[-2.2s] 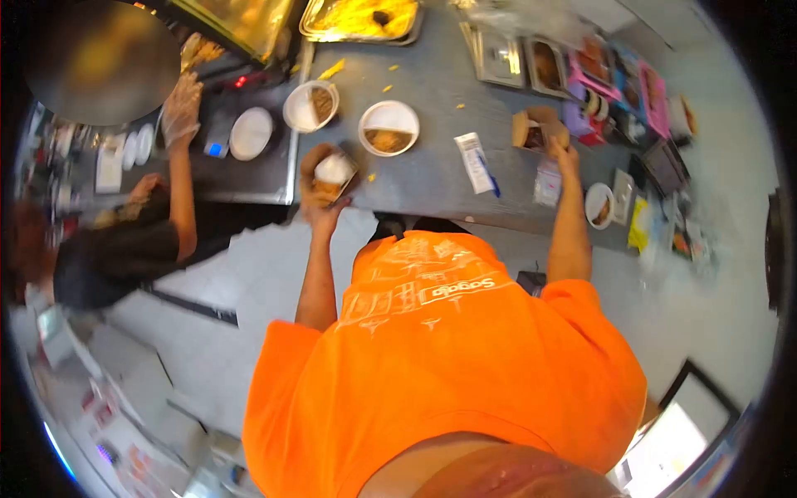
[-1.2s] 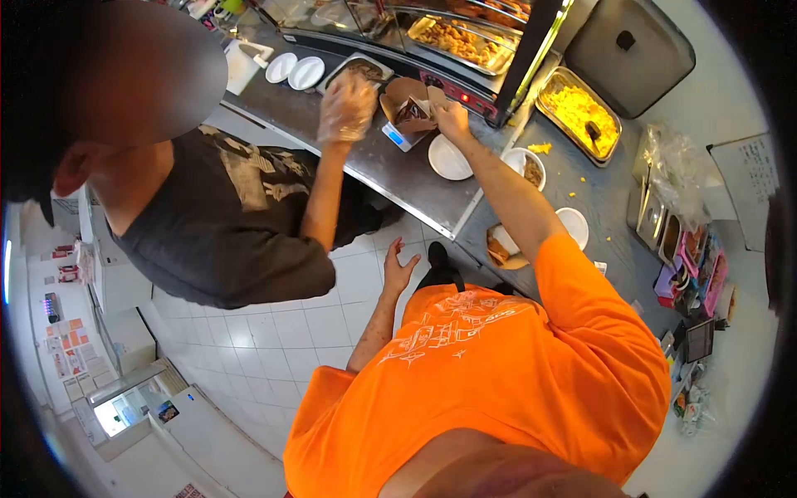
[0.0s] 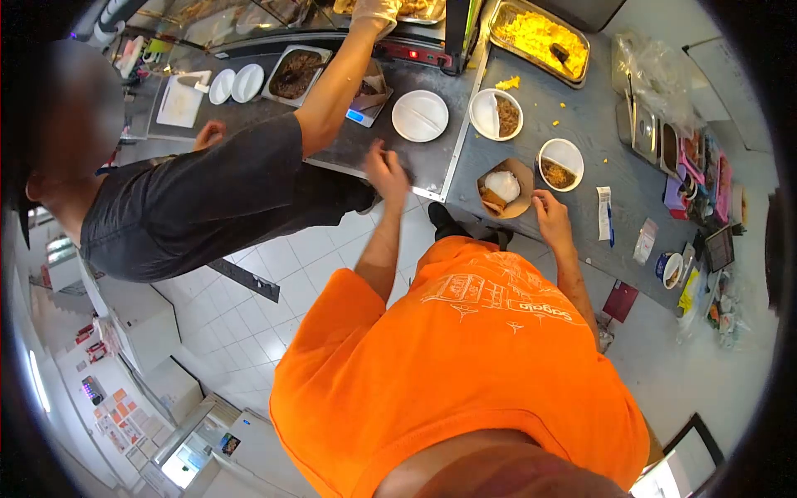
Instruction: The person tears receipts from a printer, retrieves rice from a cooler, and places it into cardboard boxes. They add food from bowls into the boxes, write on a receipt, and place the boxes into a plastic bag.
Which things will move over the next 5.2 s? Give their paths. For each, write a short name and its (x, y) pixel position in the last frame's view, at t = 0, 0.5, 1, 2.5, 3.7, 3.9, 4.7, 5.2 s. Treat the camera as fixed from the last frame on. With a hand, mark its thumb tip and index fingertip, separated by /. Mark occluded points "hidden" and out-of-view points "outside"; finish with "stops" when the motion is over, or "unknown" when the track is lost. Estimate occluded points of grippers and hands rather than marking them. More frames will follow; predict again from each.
brown cardboard box with wrapped rice: (506, 188) (506, 188) (536, 207) (586, 233) stops
left hand: (404, 159)/(388, 143) (382, 139)/(367, 126) (502, 238)/(500, 209) (578, 229)/(576, 206) (577, 258)/(584, 242) (577, 255)/(580, 246) (578, 249)/(587, 234) (579, 244)/(582, 217)
right hand: (535, 199)/(537, 193) (533, 200)/(536, 192) (558, 221)/(557, 225) (590, 259)/(600, 236) (594, 243)/(600, 239) (597, 256)/(598, 247) (589, 245)/(592, 229) (596, 227)/(592, 213)

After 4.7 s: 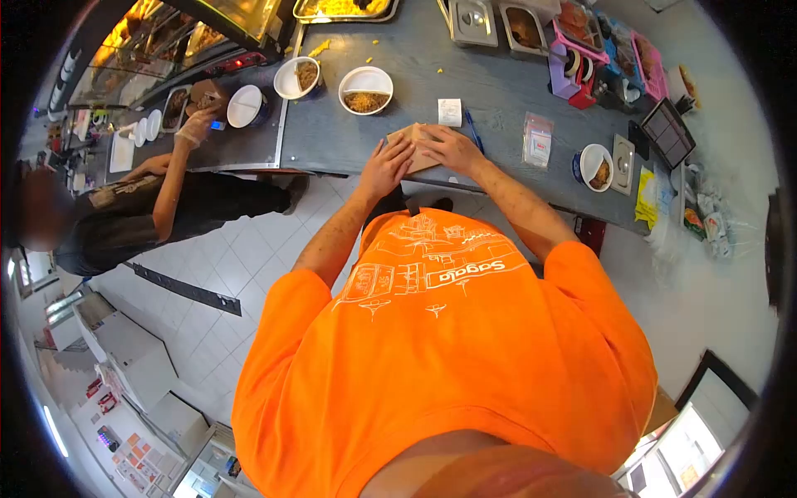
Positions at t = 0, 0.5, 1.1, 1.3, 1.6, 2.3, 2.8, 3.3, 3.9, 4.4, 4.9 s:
brown cardboard box with wrapped rice: (413, 147) (417, 146) (422, 151) (422, 152) (422, 151) (419, 152) (425, 153) (426, 153) (425, 120) stops
brown cardboard box with meat and sauce packet: (208, 98) (208, 98) (208, 98) (208, 98) (208, 98) (208, 98) (208, 98) (208, 98) (310, 139) (328, 142) (338, 143)
left hand: (411, 164)/(413, 143) (410, 158)/(396, 127) (414, 155)/(408, 144) (416, 150)/(414, 145) (417, 145)/(415, 143) (414, 146)/(412, 141) (416, 155)/(417, 141) (417, 149)/(413, 136) (291, 156)/(288, 153) (322, 160)/(304, 141) (313, 152)/(316, 146)
right hand: (427, 156)/(418, 136) (430, 134)/(417, 122) (435, 155)/(442, 148) (427, 156)/(434, 146) (423, 154)/(429, 150) (423, 151)/(428, 149) (428, 140)/(430, 140) (427, 142)/(430, 136) (398, 144)/(405, 111) (348, 167)/(338, 138) (356, 139)/(362, 137)

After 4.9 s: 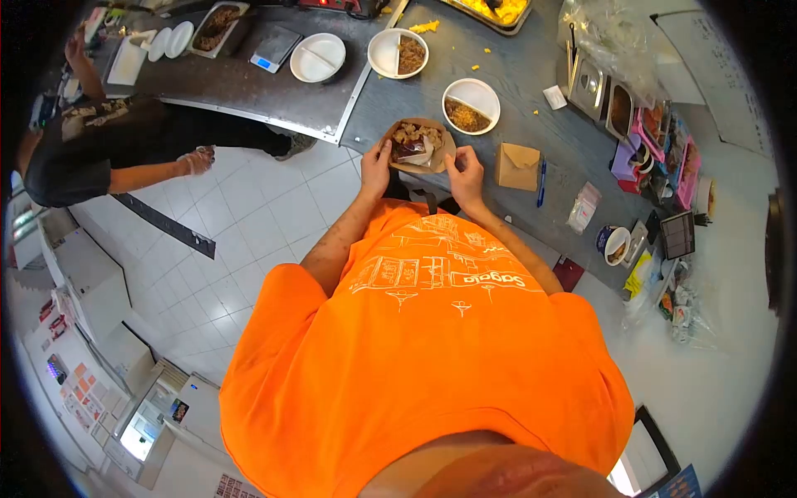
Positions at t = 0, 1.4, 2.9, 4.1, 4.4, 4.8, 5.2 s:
left hand: (390, 145)/(391, 136) (402, 162)/(393, 143) (404, 170)/(398, 153) (421, 159)/(416, 145) (422, 154)/(420, 152) stops
right hand: (447, 155)/(453, 155) (430, 152)/(443, 130) (426, 155)/(432, 141) (437, 161)/(443, 146) (428, 160)/(436, 154) (426, 159)/(431, 152) (428, 156)/(430, 148)

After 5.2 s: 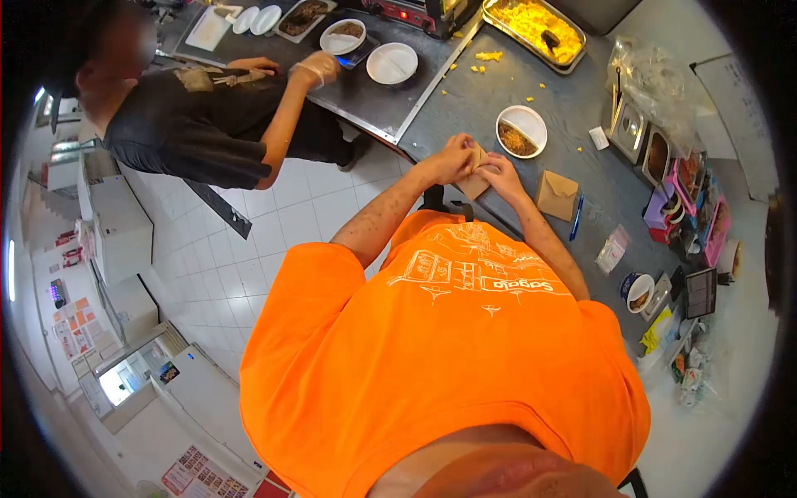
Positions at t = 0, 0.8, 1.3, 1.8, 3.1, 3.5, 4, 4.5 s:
brown cardboard box with meat and sauce packet: (473, 172) (474, 170) (469, 169) (471, 163) (588, 207) stops
white paper receipt: (598, 138) (598, 138) (598, 138) (598, 138) (598, 138) (588, 136) (592, 204) (589, 206)
left hand: (471, 169)/(469, 164) (468, 168)/(467, 161) (438, 132)/(435, 130) (382, 102)/(384, 103) (589, 181)/(569, 156) (587, 133)/(579, 113) (587, 206)/(595, 190) (582, 219)/(587, 203)
right hand: (477, 170)/(479, 165) (473, 179)/(480, 162) (467, 190)/(478, 144) (461, 186)/(482, 141) (614, 249)/(616, 245) (661, 258)/(660, 256) (665, 238)/(667, 233) (638, 213)/(632, 203)

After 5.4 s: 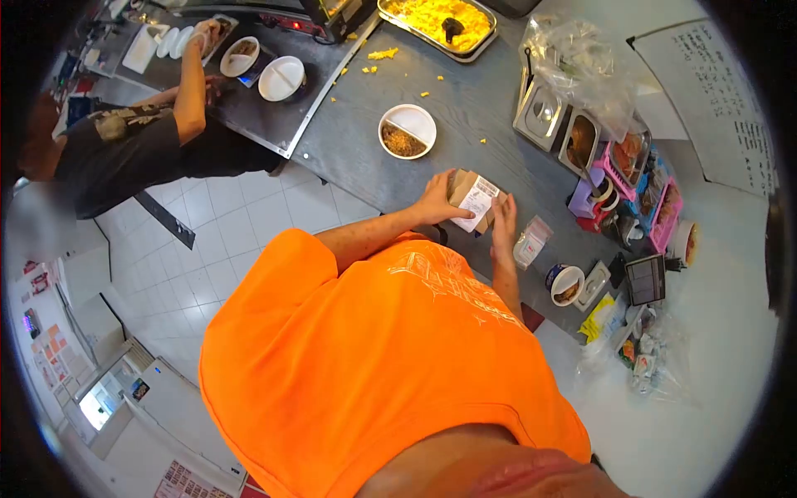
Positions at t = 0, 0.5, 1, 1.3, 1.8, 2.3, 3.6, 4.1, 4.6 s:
left hand: (468, 214)/(450, 169) (471, 217)/(463, 177) (471, 220)/(496, 179) (471, 221)/(491, 184) (465, 224)/(491, 199) (458, 224)/(488, 200) (456, 220)/(489, 201) (474, 196)/(468, 168) (520, 210)/(514, 178)
right hand: (495, 199)/(502, 193) (484, 221)/(492, 212) (534, 220)/(541, 214) (563, 217)/(567, 216) (598, 215)/(595, 212) (588, 226)/(585, 226) (459, 235)/(459, 236) (489, 229)/(499, 217) (566, 393)/(564, 391)

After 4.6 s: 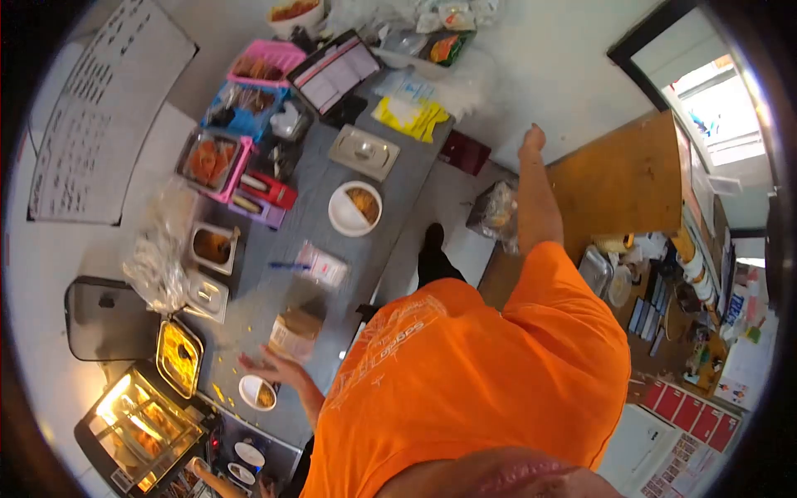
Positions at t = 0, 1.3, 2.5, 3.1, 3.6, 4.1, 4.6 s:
clear plastic bag: hidden (434, 127) (352, 271) (418, 250) (420, 230) (389, 295) (368, 366)
left hand: (261, 345)/(241, 355) (393, 147)/(396, 142) (355, 269)/(351, 263) (426, 241)/(425, 241) (384, 271)/(391, 288) (376, 346)/(392, 346) (377, 380)/(377, 367)
right hand: (526, 122)/(525, 123) (517, 103)/(473, 96) (554, 47)/(552, 49) (431, 226)/(443, 228) (452, 180)/(461, 179) (418, 249)/(401, 243) (389, 374)/(388, 374)

